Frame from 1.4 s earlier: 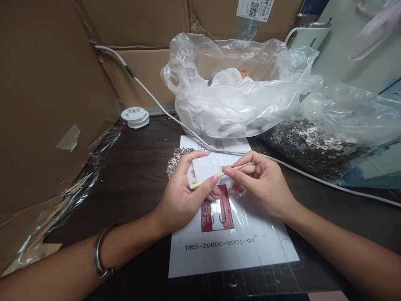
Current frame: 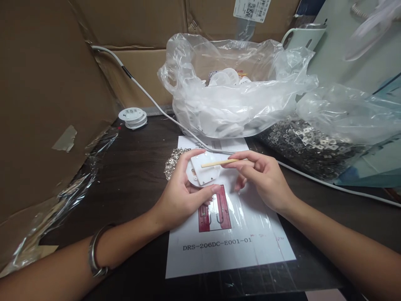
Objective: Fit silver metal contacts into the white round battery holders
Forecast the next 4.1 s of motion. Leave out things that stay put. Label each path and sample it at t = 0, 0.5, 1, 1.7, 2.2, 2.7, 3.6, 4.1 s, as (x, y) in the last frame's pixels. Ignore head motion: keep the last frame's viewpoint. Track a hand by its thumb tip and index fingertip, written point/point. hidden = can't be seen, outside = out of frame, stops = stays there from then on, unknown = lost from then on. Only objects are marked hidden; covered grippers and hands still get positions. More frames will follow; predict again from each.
white round battery holder: (204, 170) (204, 169) (203, 168) (204, 169) (204, 169) (204, 168) (208, 180) (212, 176)
thin wooden stick: (229, 161) (229, 163) (228, 164) (229, 167) (227, 168) (224, 170) (249, 174) (256, 177)
left hand: (221, 187)/(204, 153) (214, 176)/(205, 153) (214, 176)/(205, 155) (218, 179)/(206, 155) (216, 173)/(207, 156) (218, 178)/(206, 155) (204, 181)/(217, 167) (217, 188)/(215, 152)
right hand: (230, 165)/(228, 162) (229, 163)/(233, 161) (228, 167)/(232, 161) (228, 167)/(234, 162) (228, 167)/(234, 164) (222, 171)/(229, 169) (223, 175)/(231, 169) (223, 181)/(237, 165)

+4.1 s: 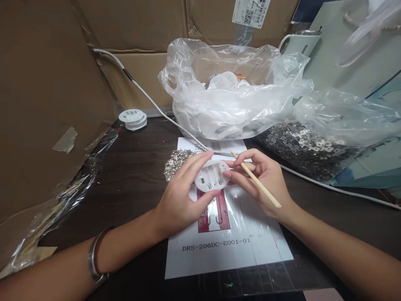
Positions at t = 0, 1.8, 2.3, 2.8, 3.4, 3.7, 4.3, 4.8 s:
white round battery holder: (212, 176) (126, 110) stops
white round battery holder: hidden hidden hidden hidden hidden (216, 94) (182, 147) (171, 145)
thin wooden stick: (254, 178) (232, 87) (229, 95) (229, 93) (233, 92) (234, 85) (229, 146) (207, 155)
left hand: (216, 189)/(215, 153) (182, 152)/(182, 154) unknown
right hand: (222, 181)/(236, 167) (226, 108)/(227, 100) (226, 108)/(226, 108) (224, 109)/(224, 108) (231, 110)/(228, 105) (232, 96)/(230, 94) (205, 159)/(201, 156) (202, 168)/(198, 171)

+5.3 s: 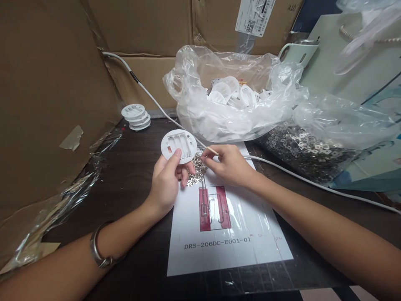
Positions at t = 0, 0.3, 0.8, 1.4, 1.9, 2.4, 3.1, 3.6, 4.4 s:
white round battery holder: (179, 146) (196, 163) (202, 172) (212, 170) (213, 171) (215, 173) (217, 175) (216, 175) (215, 180)
thin wooden stick: (212, 150) (245, 161) (258, 164) (260, 160) (260, 159) (254, 158) (245, 162) (246, 161) (243, 162)
small silver metal contact: (202, 159) (226, 162) (224, 166) (225, 161) (225, 161) (225, 162) (219, 164) (222, 164) hidden
left hand: (184, 149)/(190, 157) (201, 159)/(202, 177) (206, 168)/(208, 158) (223, 188)/(217, 161) (222, 187)/(220, 162) (224, 191)/(223, 163) (226, 195)/(225, 166) (225, 192)/(223, 165) (221, 195)/(227, 169)
right hand: (205, 158)/(203, 164) (229, 160)/(229, 166) (228, 165)/(227, 164) (228, 161)/(227, 161) (228, 163)/(228, 158) (225, 161)/(229, 165) (221, 164)/(226, 170) (224, 165)/(228, 170) (223, 170)/(229, 171)

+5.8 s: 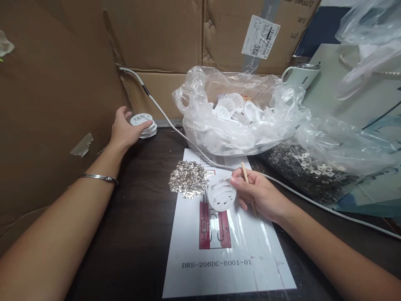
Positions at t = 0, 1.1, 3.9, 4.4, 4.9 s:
white round battery holder: (221, 191) (220, 192) (190, 170) (191, 171) (187, 172)
left hand: (150, 125)/(128, 108) (156, 127)/(138, 102) (181, 154)/(187, 154) (183, 154)/(187, 155) (194, 165)/(186, 156)

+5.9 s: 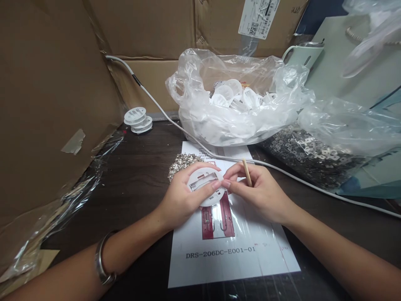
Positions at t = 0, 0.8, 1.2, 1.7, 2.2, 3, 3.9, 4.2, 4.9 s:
white round battery holder: (206, 186) (209, 192) (210, 194) (209, 195) stops
thin wooden stick: (247, 175) (259, 167) (251, 165) (254, 166) (253, 168) (245, 169) (246, 170) (244, 169) (242, 172)
left hand: (222, 182)/(218, 174) (221, 179)/(220, 181) (221, 180)/(219, 182) (220, 180)/(218, 181) (221, 181)/(219, 183) (218, 180)/(216, 185) (219, 185)/(217, 191) (220, 182)/(218, 187) (220, 178)/(221, 196)
right hand: (220, 187)/(225, 184) (238, 160)/(234, 178) (245, 155)/(249, 167) (240, 163)/(234, 171) (236, 166)/(234, 175) (229, 167)/(228, 176) (228, 173)/(229, 178) (228, 166)/(226, 179) (228, 170)/(230, 179)

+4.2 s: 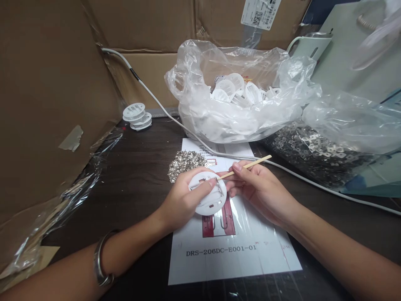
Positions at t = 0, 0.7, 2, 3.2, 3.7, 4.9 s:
thin wooden stick: (245, 167) (243, 170) (249, 166) (256, 170) (255, 170) (266, 170)
left hand: (220, 180)/(219, 185) (220, 175)/(221, 194) (223, 181)/(226, 177) (218, 180)/(228, 175) (219, 178)/(227, 175) (217, 175)/(224, 173)
right hand: (228, 164)/(226, 177) (229, 167)/(231, 177) (230, 169)/(232, 176) (227, 175)/(224, 188) (228, 173)/(225, 186) (231, 170)/(228, 178)

